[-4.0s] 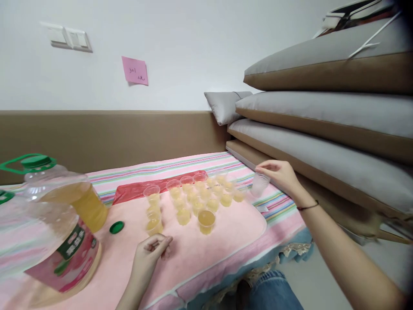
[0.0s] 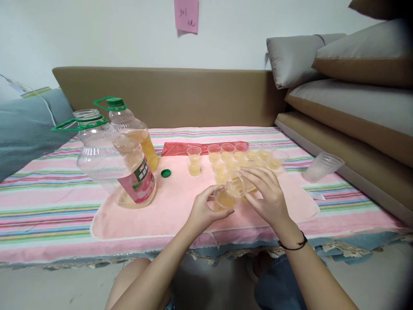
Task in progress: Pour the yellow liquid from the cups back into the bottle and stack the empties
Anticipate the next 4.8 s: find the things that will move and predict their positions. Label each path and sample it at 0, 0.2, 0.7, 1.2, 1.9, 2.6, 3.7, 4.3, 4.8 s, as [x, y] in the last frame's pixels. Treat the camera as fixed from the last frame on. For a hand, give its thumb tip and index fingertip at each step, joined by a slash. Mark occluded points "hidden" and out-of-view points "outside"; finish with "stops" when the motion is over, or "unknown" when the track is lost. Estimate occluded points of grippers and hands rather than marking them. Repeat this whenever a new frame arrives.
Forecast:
clear plastic cup: [225, 198] [226, 199] [228, 200] [227, 201] [229, 202] [227, 201] [216, 190] stops
clear plastic cup: [240, 183] [241, 184] [241, 186] [244, 183] [242, 190] [249, 185] [357, 134] [328, 154] [327, 156]
left hand: [233, 210]/[226, 188] [233, 211]/[226, 189] [235, 214]/[229, 191] [235, 215]/[228, 191] [237, 217]/[230, 193] [236, 216]/[228, 192] [222, 197]/[214, 182] [220, 195]/[212, 182] [220, 194]/[212, 181]
right hand: [249, 187]/[239, 173] [250, 187]/[238, 174] [248, 187]/[235, 179] [255, 184]/[242, 179] [248, 190]/[234, 189] [254, 187]/[243, 185] [350, 139]/[373, 130] [333, 152]/[348, 146] [337, 151]/[345, 147]

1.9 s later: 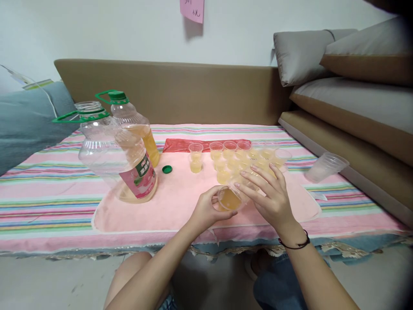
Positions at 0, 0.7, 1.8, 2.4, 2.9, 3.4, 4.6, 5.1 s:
clear plastic cup: [230, 199] [229, 199] [215, 188] [214, 186] [213, 186] [212, 188] [233, 195] [230, 194]
clear plastic cup: [244, 188] [251, 183] [365, 133] [332, 154] [331, 156] [331, 156] hidden hidden
clear plastic cup: hidden hidden [275, 164] [275, 164] [275, 164] [275, 164] [291, 172] [294, 167]
left hand: [238, 214]/[231, 190] [237, 213]/[229, 189] [223, 194]/[215, 179] [221, 192]/[213, 179] [221, 191]/[213, 178] [219, 193]/[212, 179] [242, 205]/[234, 188] [238, 202]/[230, 185]
right hand: [249, 188]/[236, 186] [256, 185]/[245, 183] [356, 139]/[381, 130] [338, 152]/[353, 146] [341, 151]/[350, 147] [269, 176]/[278, 167] [282, 170]/[296, 163] [285, 167]/[303, 157]

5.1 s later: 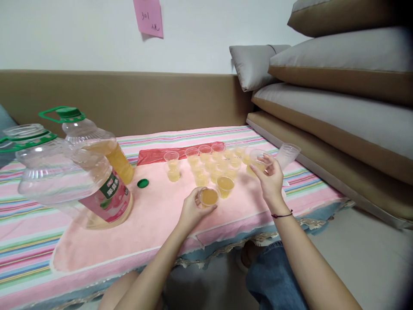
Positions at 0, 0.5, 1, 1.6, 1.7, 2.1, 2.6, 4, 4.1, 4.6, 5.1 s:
clear plastic cup: [208, 199] [201, 195] [203, 198] stops
clear plastic cup: [257, 165] [227, 180] [220, 183] [218, 185] [218, 185] [218, 184] [222, 181] [250, 162] [249, 161] [248, 160] [245, 160]
left hand: [216, 206]/[208, 190] [209, 203]/[200, 185] [211, 207]/[203, 187] stops
right hand: [251, 165]/[264, 155] [222, 185]/[230, 165] [219, 188]/[221, 171] [222, 189]/[219, 172] [222, 189]/[219, 172] [222, 189]/[220, 171] [220, 187]/[225, 171] [244, 164]/[251, 153] [245, 164]/[251, 152] [245, 165]/[246, 150] [247, 162]/[238, 152]

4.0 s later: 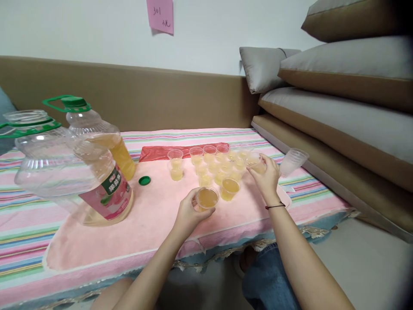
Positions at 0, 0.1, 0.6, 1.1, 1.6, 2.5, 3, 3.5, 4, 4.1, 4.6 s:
clear plastic cup: [257, 164] [256, 164] [255, 163] [252, 163] [252, 162] [256, 163] [253, 163] [262, 167] [257, 174] [259, 173] [317, 144]
right hand: [250, 167]/[258, 155] [251, 167]/[258, 155] [252, 167]/[253, 153] [254, 165]/[245, 154] [254, 166]/[244, 155] [257, 168]/[251, 155] [257, 168]/[247, 156] [253, 168]/[265, 159] [255, 170]/[261, 165] [256, 169]/[263, 164] [310, 146]/[322, 143]

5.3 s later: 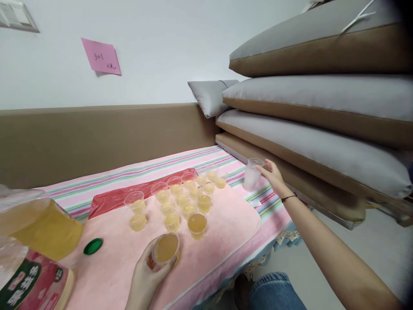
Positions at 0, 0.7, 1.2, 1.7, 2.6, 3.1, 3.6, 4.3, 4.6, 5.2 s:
clear plastic cup: [165, 250] [163, 250] [161, 250] [160, 250] [159, 251] [159, 248] [160, 248] [152, 275] [156, 283] [156, 286]
left hand: [175, 252]/[165, 238] [173, 253]/[163, 238] [170, 253]/[161, 238] [168, 254]/[160, 238] [168, 254]/[159, 238] [170, 250]/[159, 238] [170, 251]/[159, 239] [162, 287]/[154, 257] [165, 301]/[156, 266] outside/[154, 263]
right hand: [255, 168]/[264, 161] [252, 164]/[259, 154] [248, 168]/[254, 150] [250, 166]/[253, 148] [251, 170]/[254, 151] [245, 180]/[247, 179] [247, 181]/[254, 174] [162, 302]/[165, 252] outside/[156, 261] [144, 309]/[158, 261]

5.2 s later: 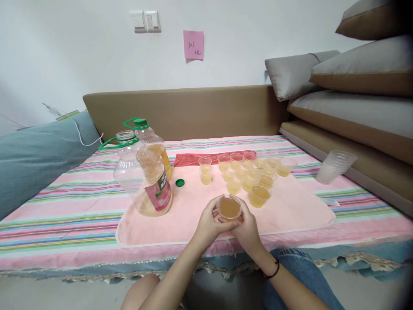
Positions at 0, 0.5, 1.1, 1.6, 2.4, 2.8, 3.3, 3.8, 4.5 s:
large clear bottle with pink label: [143, 177] [143, 177] [143, 177] [157, 179] [160, 179] stops
clear plastic cup: [229, 209] [228, 198] [192, 160] [147, 138] [142, 142] [140, 143] [141, 143] stops
left hand: [239, 226]/[226, 197] [196, 202]/[189, 187] [157, 197]/[111, 194] [159, 198]/[120, 193] stops
right hand: [221, 218]/[229, 197] [217, 206]/[227, 185] [181, 168]/[192, 149] [133, 141]/[144, 125] [130, 148]/[138, 131] stops

